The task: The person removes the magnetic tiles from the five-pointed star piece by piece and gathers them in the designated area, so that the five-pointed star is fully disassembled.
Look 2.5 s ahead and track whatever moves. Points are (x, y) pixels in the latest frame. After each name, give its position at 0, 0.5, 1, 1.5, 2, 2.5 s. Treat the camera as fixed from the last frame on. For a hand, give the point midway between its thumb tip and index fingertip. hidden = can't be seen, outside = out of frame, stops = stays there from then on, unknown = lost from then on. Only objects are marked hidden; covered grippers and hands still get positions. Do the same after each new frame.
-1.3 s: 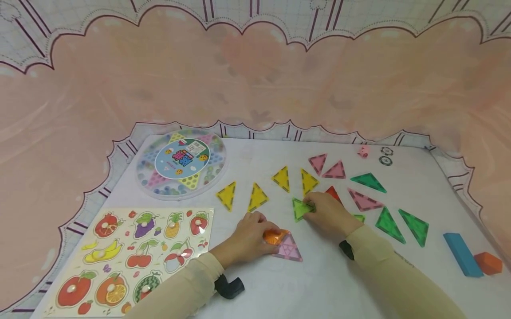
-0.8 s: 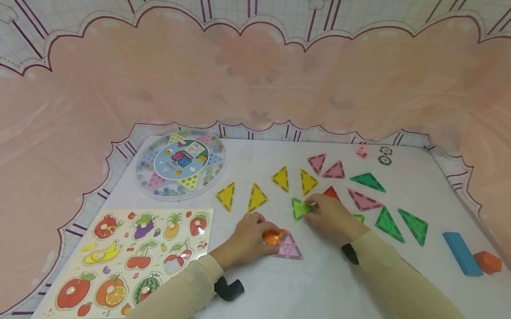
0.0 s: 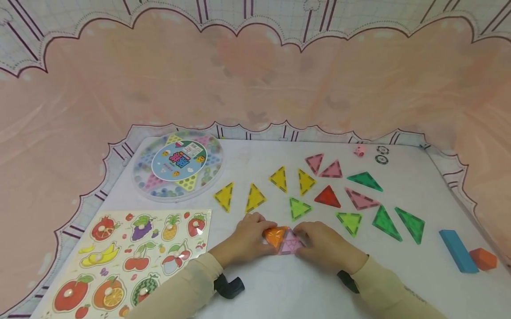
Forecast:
orange triangular magnetic tile: (275, 237) (277, 236) (277, 235) (274, 233) (272, 223) (273, 215)
light purple triangular magnetic tile: (290, 243) (288, 254) (289, 253) (301, 250) (321, 232) (322, 226)
left hand: (272, 238) (274, 238) (273, 238) (269, 234) (266, 224) (265, 216)
right hand: (289, 242) (283, 248) (284, 253) (296, 251) (316, 235) (318, 229)

